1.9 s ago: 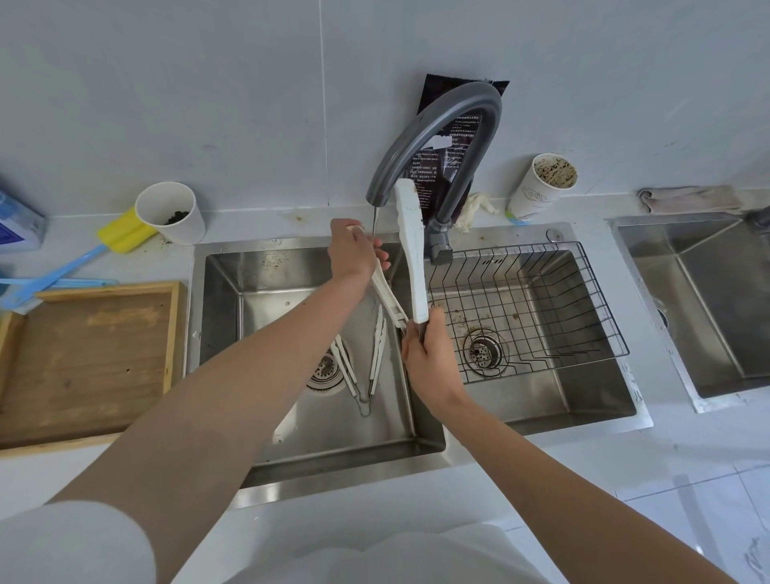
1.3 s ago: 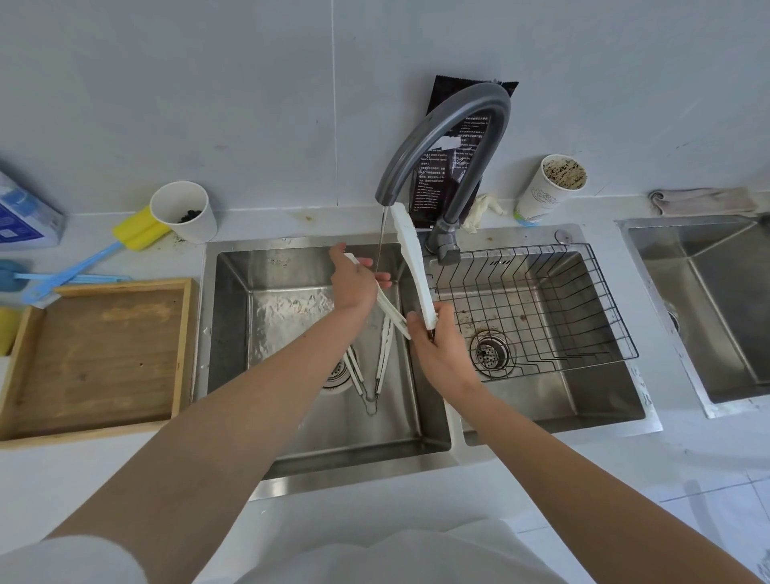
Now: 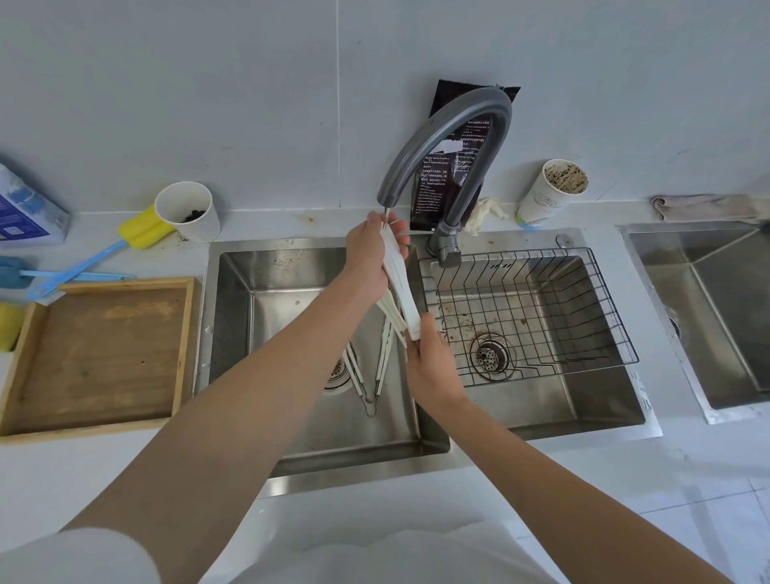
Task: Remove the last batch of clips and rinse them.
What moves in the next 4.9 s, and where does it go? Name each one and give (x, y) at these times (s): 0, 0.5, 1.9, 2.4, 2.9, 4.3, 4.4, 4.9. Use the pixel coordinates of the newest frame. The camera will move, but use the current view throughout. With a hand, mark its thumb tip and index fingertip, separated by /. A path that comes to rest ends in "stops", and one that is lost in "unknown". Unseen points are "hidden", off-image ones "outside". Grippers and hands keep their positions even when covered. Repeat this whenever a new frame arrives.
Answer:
white tongs: (401, 293) (411, 276) (402, 295) (403, 286) (404, 274) (417, 277) (417, 278) (411, 288)
left hand: (378, 215)/(399, 220) (399, 224)/(421, 229) (396, 225)/(407, 239) (351, 242)/(351, 235) (390, 260)/(392, 260) (384, 237)/(389, 233) (383, 233)/(387, 232) (380, 231)/(383, 236)
right hand: (413, 337)/(413, 336) (420, 323)/(419, 324) (420, 295)/(418, 308) (424, 308)/(411, 322) (391, 313)/(379, 312) (412, 292)/(388, 310) (432, 277)/(386, 302) (439, 273)/(385, 302)

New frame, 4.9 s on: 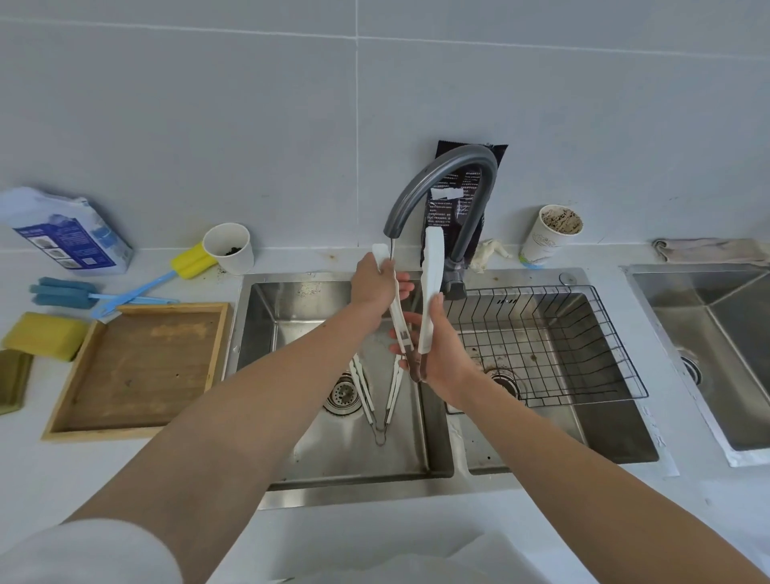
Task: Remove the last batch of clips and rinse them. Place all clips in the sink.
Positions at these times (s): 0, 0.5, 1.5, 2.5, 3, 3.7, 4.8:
white tongs: (414, 309) (422, 306) (442, 304) (396, 303) (374, 307) (376, 355) (378, 370)
left hand: (389, 261)/(391, 266) (379, 260)/(379, 256) (415, 264)/(408, 254) (366, 250)/(361, 255) (360, 313)/(348, 305) (357, 360)/(352, 354) (369, 383)/(362, 371)
right hand: (437, 294)/(390, 320) (447, 287)/(409, 327) (473, 291)/(436, 323) (419, 278)/(408, 292) (389, 303)/(388, 305) (391, 359)/(392, 357) (390, 374)/(401, 360)

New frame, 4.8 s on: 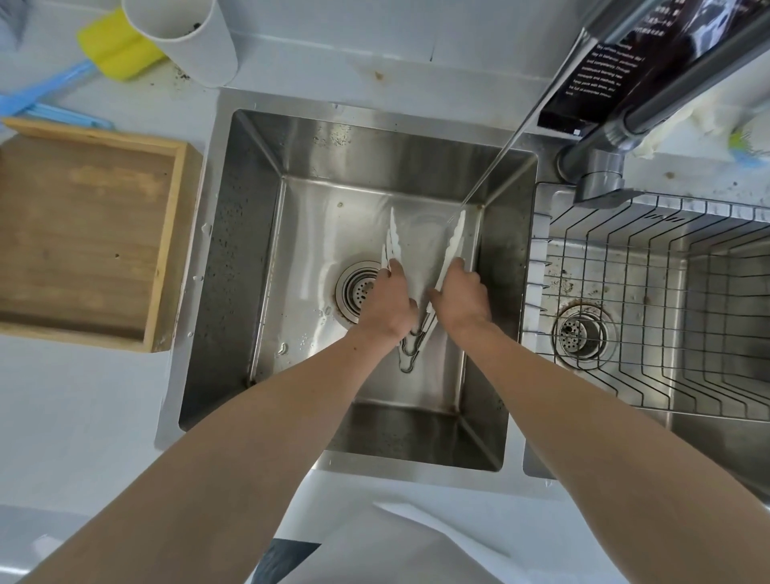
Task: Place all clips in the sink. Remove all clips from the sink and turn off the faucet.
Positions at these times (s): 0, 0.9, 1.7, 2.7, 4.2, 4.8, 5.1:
white tongs: (420, 281) (420, 276) (419, 287) (426, 262) (549, 251) (548, 228) (523, 222)
bunch of nested white tongs: (415, 325) (415, 325) (416, 307) (423, 287) (573, 290) (567, 269) (542, 266)
left hand: (403, 298)/(397, 277) (404, 251)/(382, 230) (411, 286)/(373, 276) (410, 278)/(399, 253) (553, 204)/(535, 206) (575, 175)/(541, 186) (535, 155)/(520, 165)
right hand: (435, 290)/(455, 270) (447, 248)/(466, 227) (437, 280)/(469, 263) (447, 278)/(469, 261) (543, 275)/(554, 270) (539, 259)/(549, 241) (527, 242)/(526, 217)

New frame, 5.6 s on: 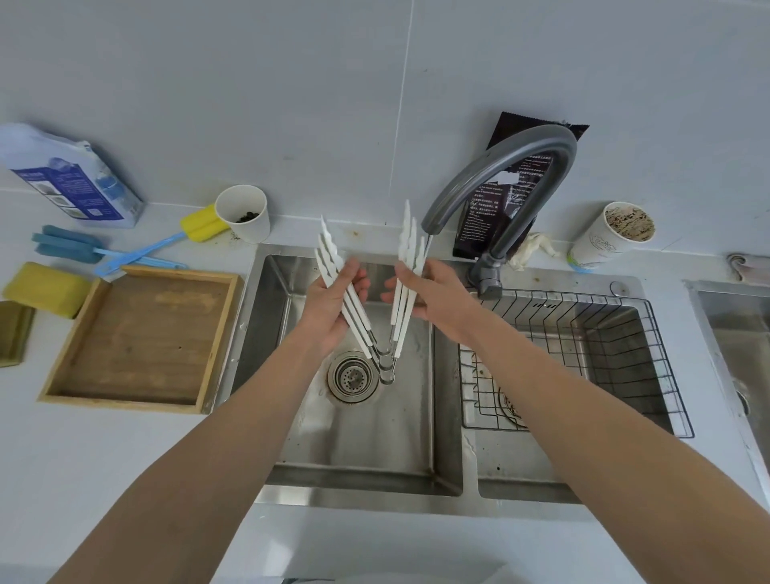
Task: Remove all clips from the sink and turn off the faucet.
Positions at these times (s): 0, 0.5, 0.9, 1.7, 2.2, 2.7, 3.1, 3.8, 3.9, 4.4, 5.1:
white tongs: (377, 289) (398, 290) (445, 295) (436, 319) (394, 319) (390, 324) (400, 328) (412, 317) (412, 318) (414, 314) (404, 332)
bunch of nested white tongs: (375, 309) (397, 309) (444, 315) (434, 336) (392, 336) (389, 342) (398, 348) (413, 340) (413, 341) (414, 334) (404, 353)
gray faucet handle: (490, 288) (490, 288) hidden hidden (491, 283) (492, 269) (491, 289) stops
left hand: (358, 263)/(362, 268) (379, 263)/(386, 269) (436, 273)/(436, 267) (424, 288)/(428, 289) (380, 289)/(384, 292) (374, 294)/(380, 296) (376, 291)/(385, 294) (395, 322)/(398, 310) (396, 325)/(398, 314) (394, 326)/(396, 313) (390, 346)/(392, 343)
right hand: (395, 267)/(393, 268) (425, 266)/(417, 268) (476, 290)/(467, 286) (463, 313)/(452, 312) (520, 281)/(491, 297) (513, 262)/(496, 281) (432, 307)/(410, 319) (438, 307)/(432, 320) (438, 309)/(429, 321) (433, 317)/(424, 314) (420, 343)/(415, 344)

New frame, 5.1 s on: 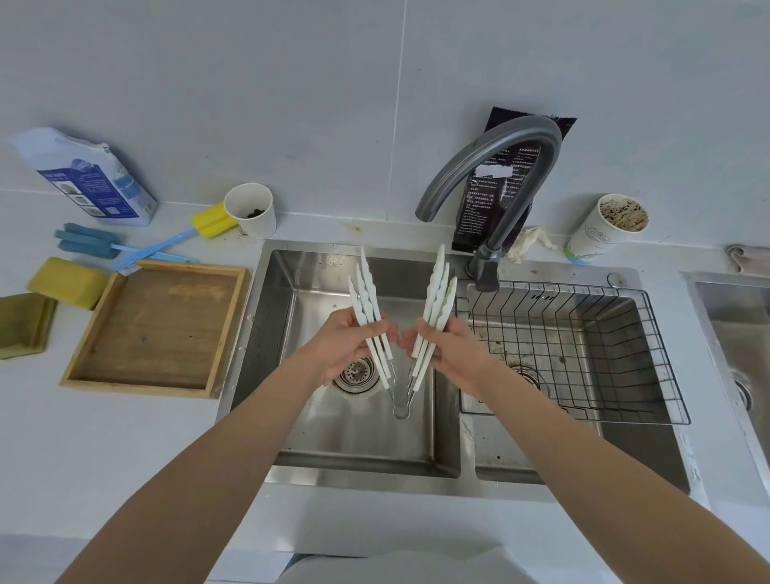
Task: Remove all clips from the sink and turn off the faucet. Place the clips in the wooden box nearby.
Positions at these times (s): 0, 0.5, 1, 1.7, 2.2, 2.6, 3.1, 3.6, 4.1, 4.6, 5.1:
white tongs: (402, 319) (402, 336) (401, 345) (404, 314) (395, 322) (364, 312) (313, 312) (272, 315) (183, 316) (149, 314) (161, 316)
bunch of nested white tongs: (402, 338) (402, 350) (401, 357) (404, 330) (395, 342) (365, 332) (313, 332) (277, 336) (191, 335) (155, 333) (169, 334)
left hand: (388, 331)/(391, 329) (388, 332)/(392, 334) (390, 336)/(392, 339) (389, 324)/(388, 312) (382, 332)/(380, 326) (342, 320)/(344, 312) (292, 324)/(295, 313) (250, 334)/(252, 326) (166, 338)/(169, 333) (129, 331)/(141, 329) (149, 330)/(153, 329)
right hand: (417, 329)/(412, 331) (414, 332)/(412, 337) (411, 339)/(409, 342) (417, 323)/(418, 315) (407, 330)/(407, 325) (376, 322)/(377, 315) (334, 318)/(331, 310) (290, 315)/(288, 305) (200, 314)/(206, 303) (159, 313)/(166, 301) (172, 319)/(186, 307)

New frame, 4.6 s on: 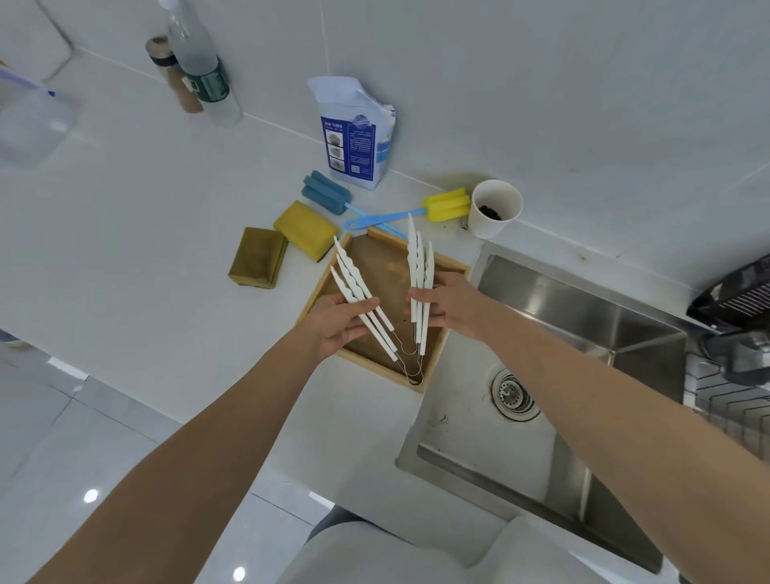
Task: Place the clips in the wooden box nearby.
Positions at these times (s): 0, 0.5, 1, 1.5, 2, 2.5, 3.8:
left hand: (376, 306)/(375, 302) (379, 305)/(377, 302) (378, 304)/(375, 302) (376, 303)/(372, 303) (374, 291)/(355, 313) (370, 288)/(342, 273) (368, 278)/(346, 249)
right hand: (407, 297)/(407, 284) (402, 301)/(405, 289) (398, 300)/(400, 289) (395, 302)/(395, 292) (398, 294)/(423, 278) (399, 297)/(424, 266) (398, 257)/(414, 239)

